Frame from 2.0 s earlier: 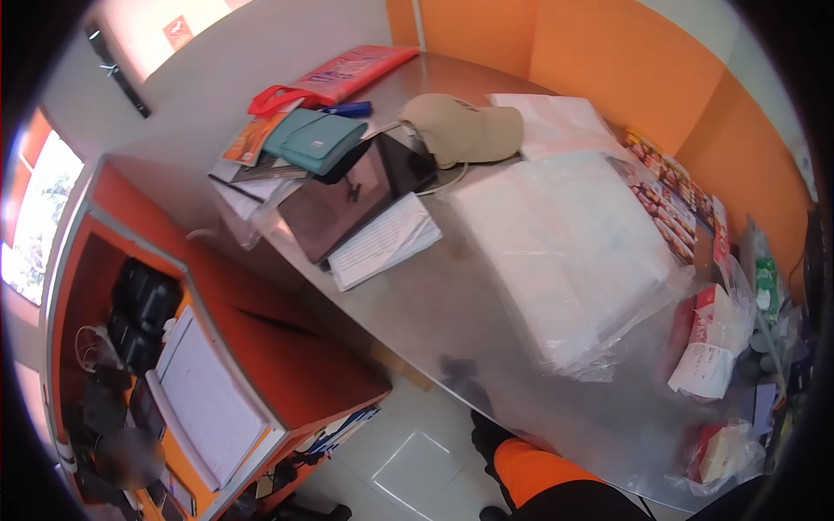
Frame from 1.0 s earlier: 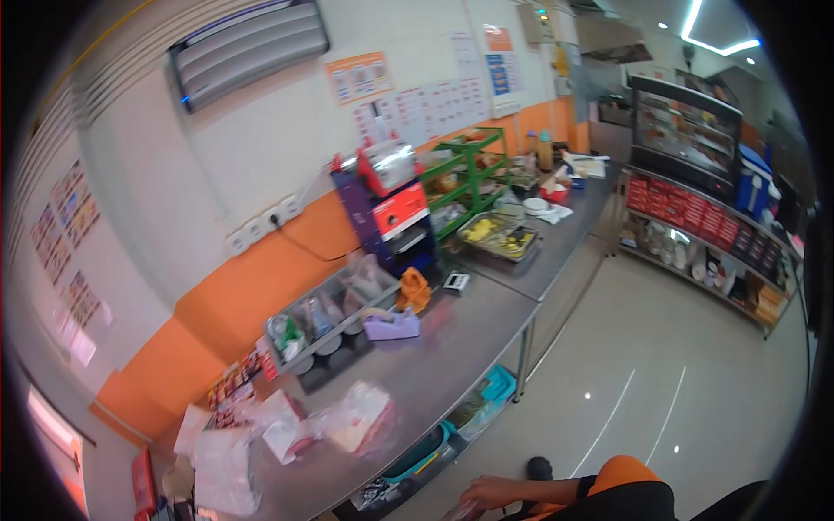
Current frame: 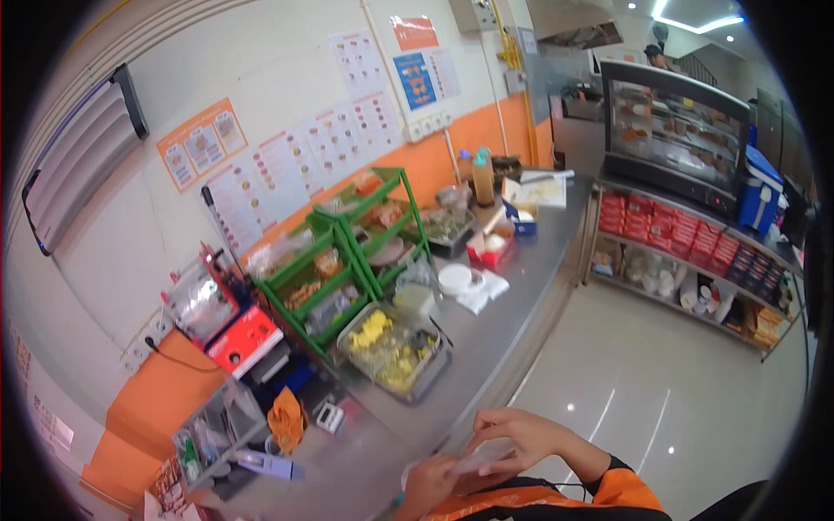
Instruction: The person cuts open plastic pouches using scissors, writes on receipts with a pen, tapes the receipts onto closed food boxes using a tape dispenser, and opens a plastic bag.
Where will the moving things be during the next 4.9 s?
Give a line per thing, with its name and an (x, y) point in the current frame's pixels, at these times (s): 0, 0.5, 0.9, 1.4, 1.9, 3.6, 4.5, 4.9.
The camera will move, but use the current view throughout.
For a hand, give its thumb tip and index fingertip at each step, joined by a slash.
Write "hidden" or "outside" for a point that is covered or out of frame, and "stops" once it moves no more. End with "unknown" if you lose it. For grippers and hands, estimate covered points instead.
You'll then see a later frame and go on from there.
clear plastic bag of sauce pouches: (477, 462) (453, 363) (461, 312) (465, 304) (462, 306) (461, 351) stops
black-handled scissors: hidden (403, 292) (403, 292) (411, 290) (490, 247) (484, 284) stops
left hand: (460, 477)/(461, 465) (452, 375)/(444, 362) (460, 325)/(453, 313) (475, 307)/(462, 300) (470, 294)/(461, 296) (481, 288)/(478, 290) stops
right hand: (485, 460)/(472, 450) (405, 282)/(402, 282) (407, 275)/(401, 267) (424, 286)/(423, 283) (505, 249)/(496, 241) (504, 266)/(490, 260) (502, 270)/(488, 264) (502, 274)/(481, 271)

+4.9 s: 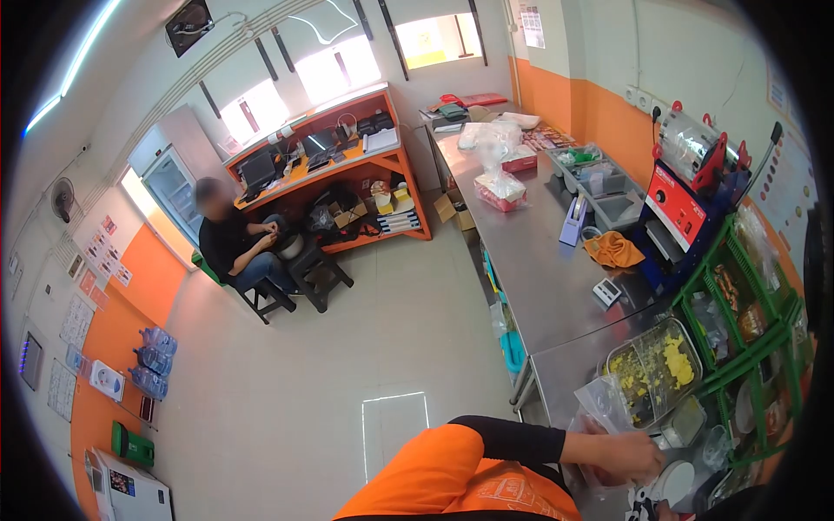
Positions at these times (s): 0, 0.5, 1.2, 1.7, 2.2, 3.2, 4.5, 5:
clear plastic bag of sauce pouches: (602, 430) (598, 384) (552, 386) (569, 392) (601, 425) (636, 438) (601, 444) (588, 309)
black-handled scissors: (641, 504) (691, 459) (632, 439) (643, 449) (632, 482) (719, 476) (699, 434) (699, 434)
left hand: (640, 482)/(639, 478) (685, 429)/(691, 417) (614, 407)/(620, 389) (622, 410)/(629, 407) (641, 459)/(642, 455) (701, 385)/(695, 389) (582, 418)/(603, 407) (588, 277)/(588, 270)
right hand: outside/(654, 504) (670, 497)/(721, 445) (614, 473)/(665, 430) (618, 480)/(664, 446) (607, 497)/(645, 485) (707, 478)/(709, 491) (636, 468)/(636, 470) outside

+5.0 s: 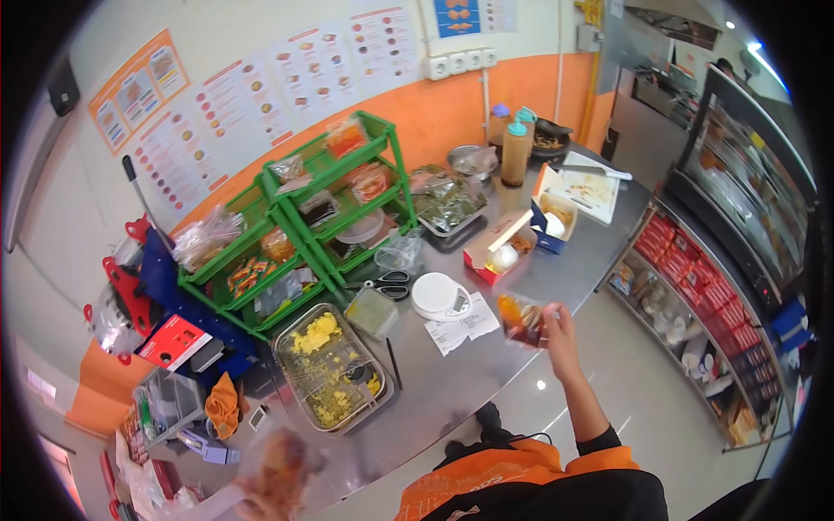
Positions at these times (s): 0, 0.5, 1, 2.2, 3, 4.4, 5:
clear plastic bag of sauce pouches: (274, 475) (253, 444) (266, 430) (247, 378) (259, 372) stops
small pouch of orange-red sauce: (523, 320) (579, 250) (548, 202) hidden hidden hidden hidden
black pen: (394, 363) (394, 363) (394, 363) (394, 363) (493, 320) (466, 334) (467, 335)
left hand: (243, 482)/(238, 476) (248, 459)/(245, 461) (276, 456)/(268, 458) (239, 395)/(208, 403) (449, 365)/(446, 351) (443, 348)/(430, 335) (443, 348)/(430, 334)
right hand: (544, 310)/(542, 311) (578, 250)/(584, 255) (551, 203)/(556, 206) (404, 313)/(409, 312) (476, 318)/(478, 325) (443, 325)/(449, 336) (445, 326)/(453, 338)

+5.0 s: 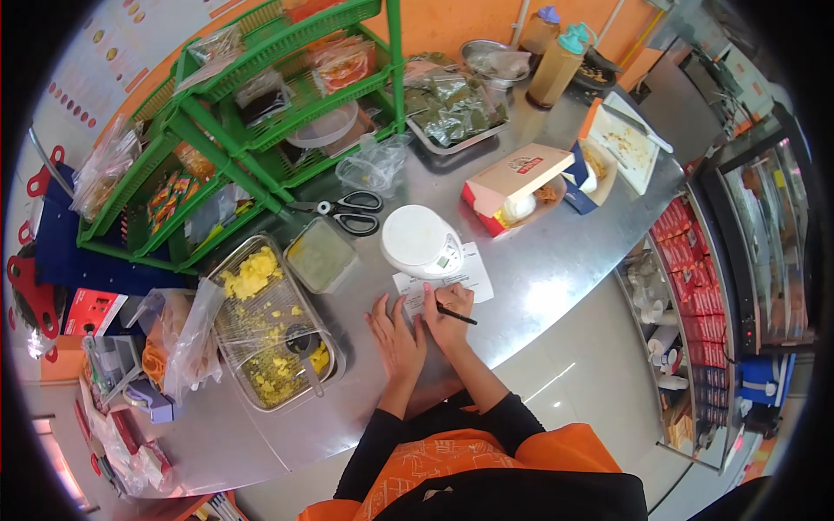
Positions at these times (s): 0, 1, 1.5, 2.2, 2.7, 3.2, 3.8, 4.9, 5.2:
black pen: (452, 314) (506, 301) (522, 278) (496, 280) (502, 280) (503, 280) (566, 196) (500, 281) (456, 255)
left hand: (416, 318)/(401, 298) (462, 319)/(463, 301) (482, 309)/(483, 298) (479, 313)/(479, 305) (479, 314)/(479, 304) (479, 313)/(480, 300) (482, 313)/(482, 300) (480, 321)/(480, 310) (490, 336)/(485, 321)
right hand: (423, 290)/(431, 307) (492, 291)/(490, 298) (493, 267)/(506, 278) (471, 270)/(483, 278) (474, 273)/(488, 279) (476, 273)/(490, 280) (556, 184)/(549, 162) (481, 273)/(493, 284) (449, 256)/(462, 260)

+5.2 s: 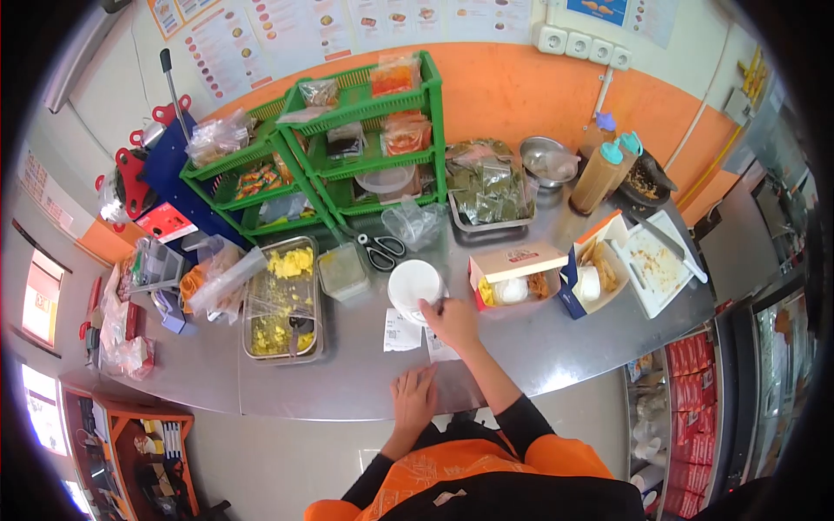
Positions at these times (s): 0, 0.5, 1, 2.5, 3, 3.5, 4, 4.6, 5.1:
black pen: (437, 310) (378, 285) (375, 285) (375, 285) (375, 285) (375, 285) (375, 285) (375, 285) hidden
red food box with cream lid: (517, 276) (517, 276) (518, 275) (538, 334) (536, 338) (534, 339) (526, 345) (192, 385) (168, 369)
blue and orange food box: (593, 272) (593, 272) (597, 263) (592, 236) stops
white paper receipt: (440, 345) (440, 345) (440, 345) (440, 345) (440, 345) (440, 345) (440, 345) (449, 336) (230, 371)
left hand: (433, 382)/(433, 367) (391, 369)/(387, 358) (478, 286)/(479, 254) (523, 377)/(510, 324) (535, 382)/(536, 348) (544, 373)/(549, 339) (538, 370)/(535, 329) (219, 405)/(190, 383) (187, 379)/(166, 367)
right hand: (424, 305)/(437, 314) (379, 266)/(394, 273) (576, 292)/(602, 294) (575, 356)/(560, 311) (573, 365)/(566, 347) (569, 358)/(562, 346) (583, 326)/(564, 330) (462, 338)/(474, 337) (252, 354)/(256, 351)

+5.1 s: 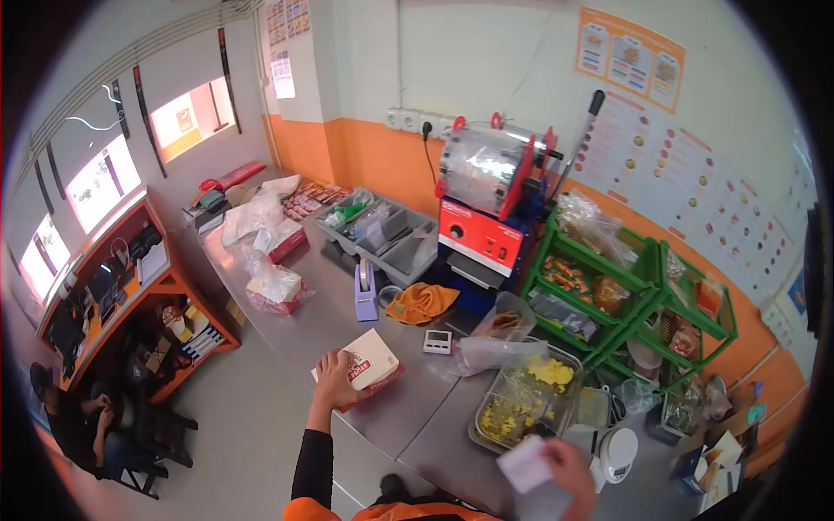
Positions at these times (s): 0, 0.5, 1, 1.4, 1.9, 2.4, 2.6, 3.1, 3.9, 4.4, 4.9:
red food box with cream lid: (358, 369) (327, 334) stops
white paper receipt: (526, 464) (346, 360) (344, 357) (344, 357) (344, 359) (343, 361) (350, 368) (353, 345) (319, 363) (329, 372) (354, 352)
left hand: (370, 393)/(349, 360) (333, 357)/(323, 326) (330, 360)/(328, 344) (326, 360)/(324, 348) (323, 366)/(321, 359) (322, 366)/(325, 352) (320, 362)/(322, 348) (324, 363)/(323, 351) (322, 362)/(324, 350) (325, 361)/(324, 350) (348, 352)/(346, 327)
right hand: (541, 454)/(541, 451) (361, 360)/(365, 355) (369, 296)/(375, 299) (377, 322)/(378, 327) (327, 356)/(328, 356) (360, 364)/(368, 359) (358, 368)/(371, 371) (361, 346)/(363, 343) (326, 358)/(326, 357) (336, 370)/(336, 369) (353, 354)/(350, 329)

